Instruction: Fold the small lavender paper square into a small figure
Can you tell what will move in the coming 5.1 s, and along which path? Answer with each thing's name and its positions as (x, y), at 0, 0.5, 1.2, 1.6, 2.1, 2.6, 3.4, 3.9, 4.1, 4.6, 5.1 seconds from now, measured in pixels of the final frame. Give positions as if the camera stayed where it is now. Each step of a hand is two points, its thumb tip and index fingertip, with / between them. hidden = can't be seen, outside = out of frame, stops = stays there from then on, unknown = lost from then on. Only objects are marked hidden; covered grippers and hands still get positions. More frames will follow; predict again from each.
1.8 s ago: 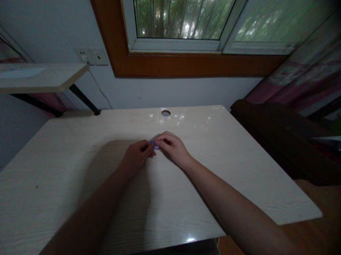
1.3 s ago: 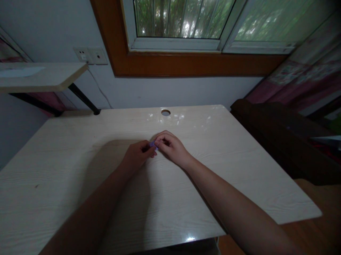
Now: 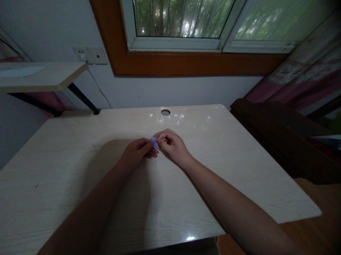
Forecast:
right hand: (159, 141)/(159, 142) (159, 137)/(159, 136) (157, 140)/(159, 134) (157, 139)/(159, 135) (156, 143)/(153, 140) (155, 144)/(151, 142) (156, 144)/(151, 143) (154, 145)/(153, 138) (154, 145)/(153, 138) (156, 142)/(156, 135) (155, 144)/(155, 136)

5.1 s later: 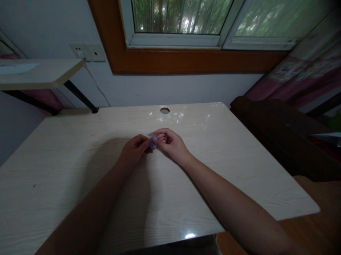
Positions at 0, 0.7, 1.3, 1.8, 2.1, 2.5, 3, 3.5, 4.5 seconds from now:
right hand: (155, 142)/(155, 135) (156, 137)/(156, 139) (154, 139)/(154, 140) (155, 140)/(153, 143) (159, 136)/(157, 139) (156, 138)/(156, 140) (157, 137)/(156, 139) (155, 139)/(153, 140) (155, 139)/(156, 143)

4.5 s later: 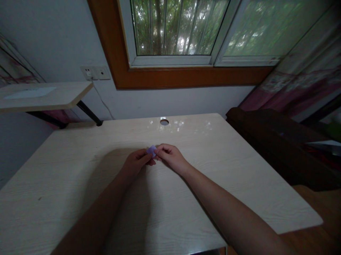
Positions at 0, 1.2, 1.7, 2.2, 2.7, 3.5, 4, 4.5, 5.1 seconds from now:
small lavender folded paper: (152, 151) (153, 150) (153, 150) (154, 153) (154, 153) (154, 150) (154, 150) (153, 152) (154, 158)
left hand: (153, 154)/(155, 159) (153, 155)/(154, 160) (153, 157)/(154, 160) (154, 157)/(155, 162) (155, 157)/(153, 161) (153, 155)/(154, 157) (149, 150)/(149, 152) (149, 154)/(148, 156) (151, 156)/(150, 159)

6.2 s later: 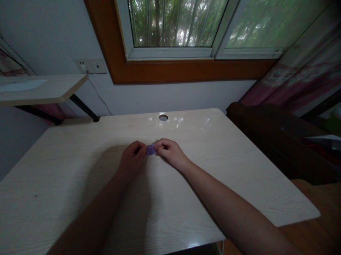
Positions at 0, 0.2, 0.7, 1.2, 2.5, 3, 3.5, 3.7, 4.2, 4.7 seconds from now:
left hand: (145, 147)/(145, 152) (145, 146)/(144, 152) (149, 148)/(148, 151) (149, 148)/(149, 152) (152, 151)/(152, 155) stops

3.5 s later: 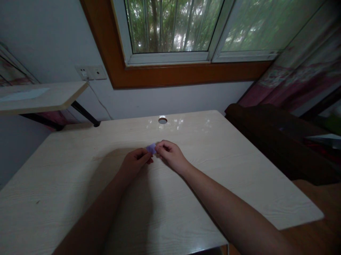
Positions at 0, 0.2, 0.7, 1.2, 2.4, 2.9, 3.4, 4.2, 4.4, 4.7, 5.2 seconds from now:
left hand: (151, 154)/(150, 160) (151, 154)/(151, 160) (150, 153)/(151, 159) (150, 153)/(151, 159) (150, 153)/(151, 159) (153, 155)/(151, 160) (147, 150)/(146, 153) (148, 151)/(149, 154) (147, 151)/(148, 154) (145, 150)/(147, 152) (149, 151)/(149, 155)

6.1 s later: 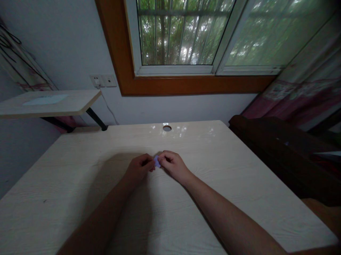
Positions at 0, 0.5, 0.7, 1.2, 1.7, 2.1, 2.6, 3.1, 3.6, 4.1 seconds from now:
right hand: (159, 160)/(159, 164) (163, 154)/(161, 157) (160, 155)/(160, 160) (160, 155)/(161, 159) (161, 153)/(161, 157) (158, 157)/(159, 161) stops

